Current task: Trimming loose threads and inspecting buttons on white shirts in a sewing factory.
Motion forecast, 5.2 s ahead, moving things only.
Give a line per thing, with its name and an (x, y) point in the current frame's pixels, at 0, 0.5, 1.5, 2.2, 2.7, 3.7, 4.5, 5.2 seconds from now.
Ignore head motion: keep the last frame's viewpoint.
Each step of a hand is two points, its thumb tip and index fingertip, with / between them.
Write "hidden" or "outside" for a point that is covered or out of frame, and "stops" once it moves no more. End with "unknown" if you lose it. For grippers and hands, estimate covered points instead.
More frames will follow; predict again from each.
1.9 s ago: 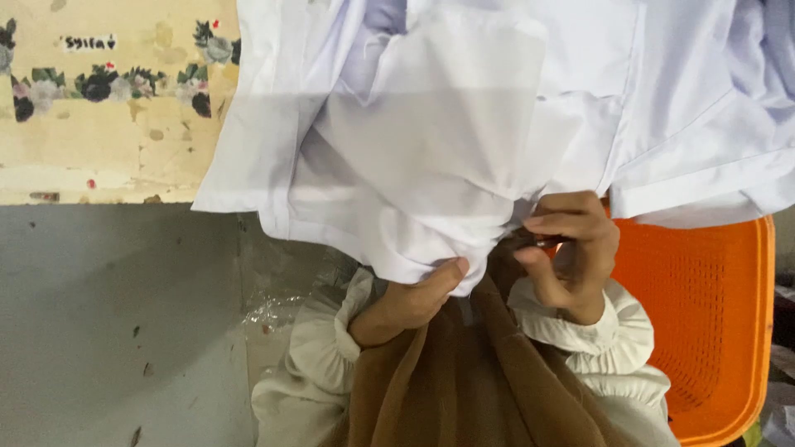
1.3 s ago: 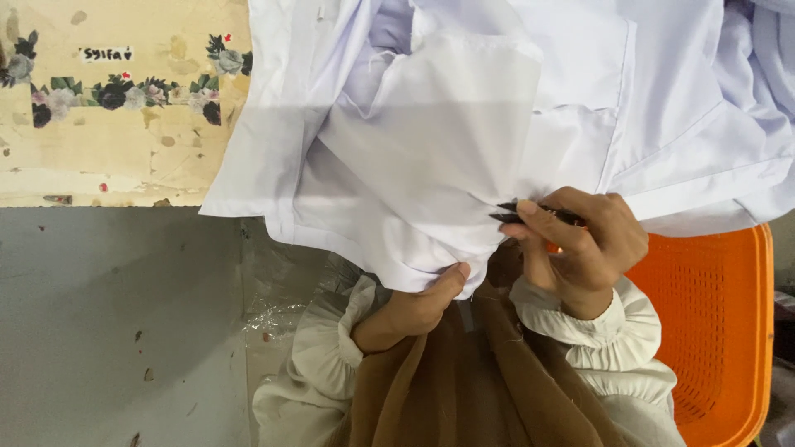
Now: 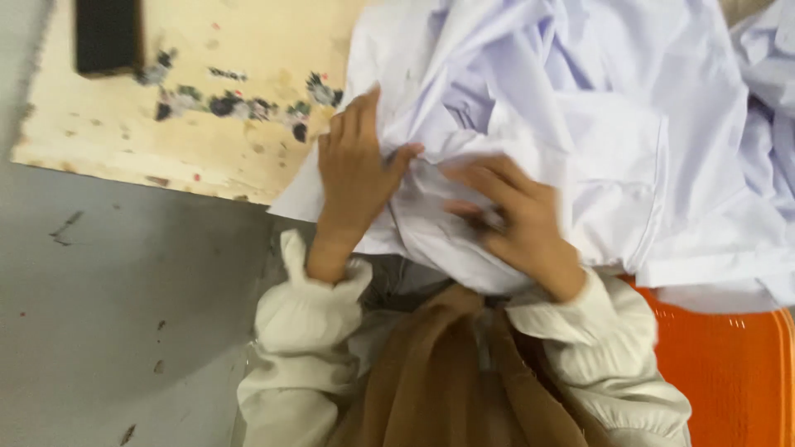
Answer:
white shirt: (540, 143) (520, 130) (502, 144) (523, 140) (523, 141) (529, 139) (536, 136) (528, 154)
black thread snips: (489, 217) (496, 303) (613, 139) (630, 123) (633, 138) (508, 233) (620, 242) (600, 280)
left hand: (419, 152)/(376, 89) (292, 61)/(318, 47) (333, 173)/(323, 156) (345, 142)/(351, 170) (502, 200)/(490, 199) (466, 209)/(454, 226) (446, 224)/(437, 243) (506, 288)/(479, 243)
right hand: (452, 201)/(447, 172) (468, 282)/(461, 265) (598, 124)/(582, 97) (597, 110)/(585, 131) (586, 121)/(607, 166) (488, 227)/(503, 220) (548, 232)/(561, 243) (575, 258)/(556, 259)

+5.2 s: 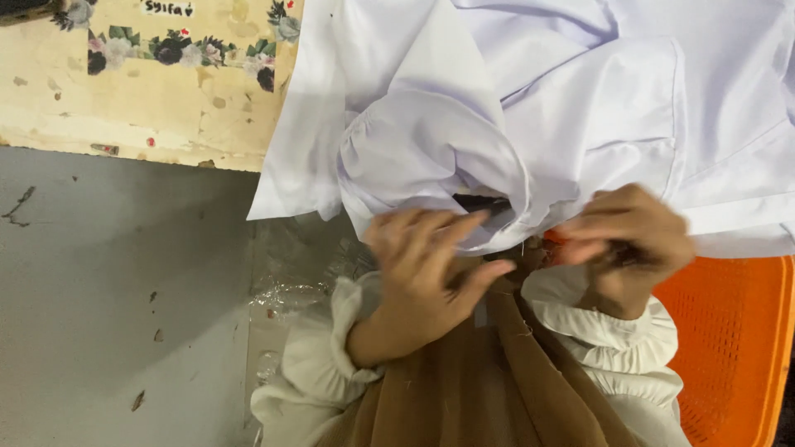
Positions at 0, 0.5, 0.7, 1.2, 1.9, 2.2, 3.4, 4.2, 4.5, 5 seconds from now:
white shirt: (534, 112) (546, 120) (549, 121) (545, 120) (545, 119) (551, 120) (559, 118) (549, 113) (555, 113) (539, 109)
black thread snips: (617, 253) (584, 249) (561, 245) (610, 270) (606, 282) (617, 234) (706, 261) (679, 202) (682, 202) (655, 235)
left hand: (511, 268)/(479, 220) (504, 252)/(502, 252) (502, 253)/(509, 247) (514, 267)/(508, 259) (478, 256)/(478, 288) (482, 255)/(484, 285) (494, 261)/(492, 285) (439, 197)/(429, 174) (414, 181)/(428, 189) (355, 208)/(364, 234)
right hand: (588, 230)/(567, 232) (562, 261)/(583, 227) (535, 252)/(555, 237) (578, 312)/(601, 230) (530, 265)/(559, 237) (581, 265)/(614, 202) (693, 250)/(627, 263) (606, 181)/(601, 185) (626, 192)/(613, 197) (658, 185)/(638, 189)

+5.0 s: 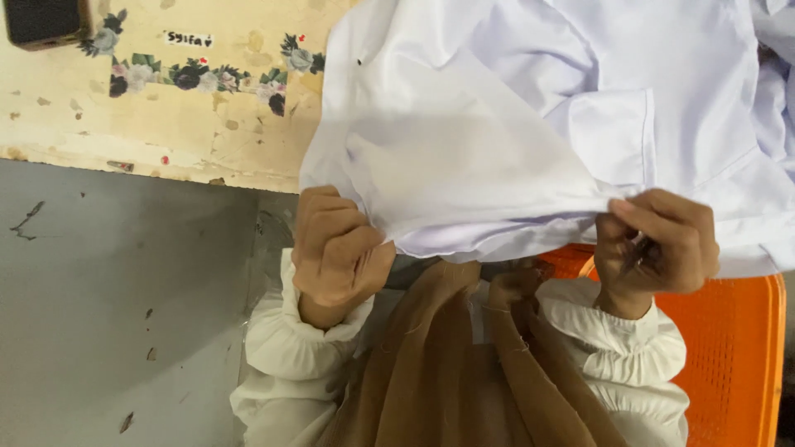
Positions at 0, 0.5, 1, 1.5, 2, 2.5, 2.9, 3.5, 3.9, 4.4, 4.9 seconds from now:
white shirt: (534, 130) (544, 137) (551, 139) (558, 146) (517, 136) (519, 139) (530, 137) (543, 183) (530, 168) (521, 162) (521, 162)
black thread snips: (643, 248) (529, 261) (687, 171) (558, 246) (636, 194) (536, 252) (698, 268) (672, 234) (659, 217) (570, 231) (618, 239)
left hand: (364, 219)/(372, 242) (417, 233)/(426, 259) (397, 230)/(400, 232) (425, 199)/(418, 223) (263, 157)/(190, 158) (378, 89)/(338, 54) (303, 82)/(305, 97) (138, 293)/(166, 283) (414, 146)/(413, 100) (443, 162)/(437, 110) (461, 212)/(444, 184)
right hand: (645, 202)/(626, 205) (514, 221)/(528, 196) (685, 118)/(679, 129) (512, 256)/(511, 224) (620, 170)/(621, 144) (509, 235)/(569, 185) (681, 227)/(714, 213) (790, 335)/(761, 358) (633, 193)/(650, 173) (558, 226)/(576, 198) (600, 220)/(601, 201)

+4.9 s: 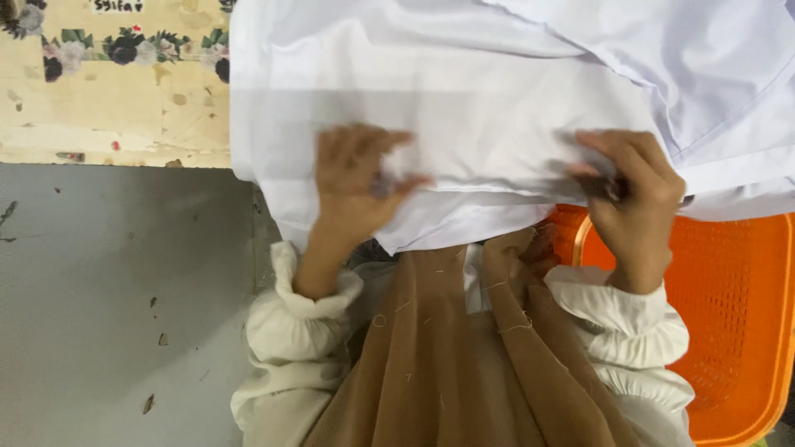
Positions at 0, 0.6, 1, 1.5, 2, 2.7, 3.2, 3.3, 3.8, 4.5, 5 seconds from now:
white shirt: (491, 106) (454, 112) (450, 113) (468, 104) (500, 105) (542, 80) (537, 90) (537, 88) (531, 81) (507, 73) (505, 70)
black thread snips: (606, 185) (497, 255) (413, 225) (565, 161) (614, 201) (563, 213) (504, 183) (504, 182) (525, 175) (560, 167) (562, 182)
left hand: (424, 170)/(404, 139) (367, 211)/(371, 214) (380, 221)/(382, 227) (325, 180)/(283, 150) (370, 164)/(365, 156) (502, 163)/(499, 165) (497, 186)/(491, 187) (500, 189)/(493, 190) (478, 154)/(496, 116) (499, 143)/(508, 148) (482, 157)/(493, 165)
right hand: (586, 166)/(585, 144) (511, 267)/(481, 215) (419, 212)/(404, 219) (509, 164)/(544, 119) (600, 157)/(596, 151) (583, 213)/(546, 181) (517, 184)/(502, 175) (516, 183)/(503, 175) (497, 159)/(520, 121) (520, 138)/(519, 147) (517, 150)/(521, 150)

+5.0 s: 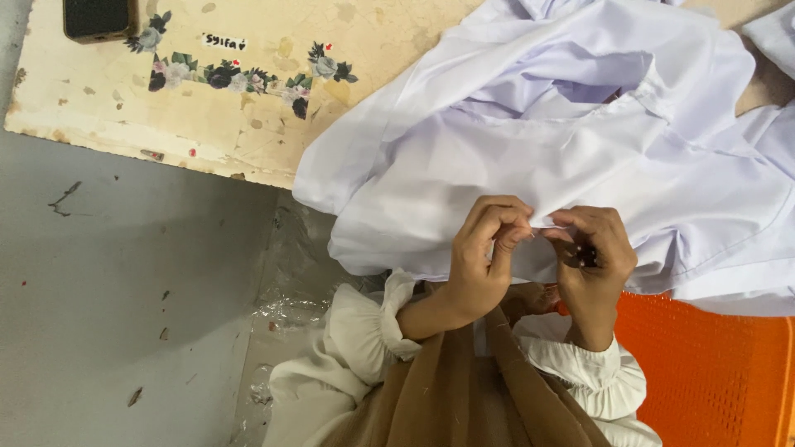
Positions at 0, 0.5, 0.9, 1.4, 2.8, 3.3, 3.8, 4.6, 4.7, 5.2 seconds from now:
white shirt: (547, 155) (551, 155) (560, 165) (567, 167) (548, 183) (592, 198) (634, 211) (620, 193) (618, 196) (599, 190)
black thread snips: (584, 255) (574, 256) (534, 254) (517, 242) (748, 276) (654, 246) (549, 213) (571, 192) (567, 194) (594, 189)
left hand: (518, 222)/(527, 231) (516, 223)/(521, 234) (498, 221)/(504, 230) (502, 223)/(509, 231) (383, 129)/(323, 88) (333, 50)/(325, 86) (433, 75)/(421, 108) (448, 142)/(433, 138) (434, 144)/(420, 140) (470, 194)/(496, 182)
right hand: (547, 220)/(551, 221) (537, 226)/(541, 226) (555, 245)/(524, 231) (531, 230)/(507, 230) (724, 248)/(773, 232) outside (514, 205)/(535, 148) (522, 178)/(530, 177) (521, 181)/(529, 179) (557, 156)/(580, 129)

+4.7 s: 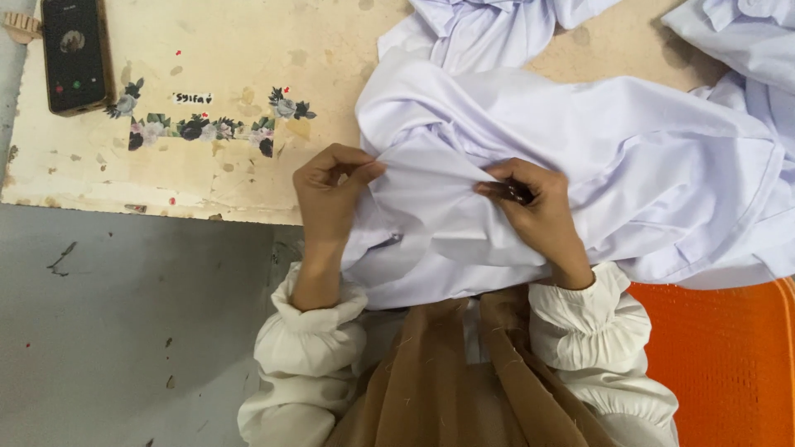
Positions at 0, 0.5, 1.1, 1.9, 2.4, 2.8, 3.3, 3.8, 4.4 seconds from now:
white shirt: (559, 186) (533, 183) (517, 193) (532, 179) (541, 181) (539, 179) (534, 176) (536, 177) (538, 184)
black thread snips: (515, 191) (531, 183) (590, 113) (605, 176) (629, 203) (495, 249) (494, 239) (589, 243) (590, 233)
left hand: (387, 161)/(373, 159) (418, 202)/(438, 188) (419, 237)/(404, 218) (489, 195)/(480, 193) (485, 204)/(478, 211) (474, 205)/(474, 206) (478, 223)/(474, 226) (500, 228)/(482, 202) (499, 222)/(513, 213)
right hand: (472, 185)/(479, 182) (494, 157)/(509, 130) (572, 81)/(574, 70) (587, 147)/(581, 140) (604, 172)/(598, 170) (511, 245)/(478, 228) (505, 231)/(488, 226) (554, 225)/(557, 201) (544, 213)/(545, 223)

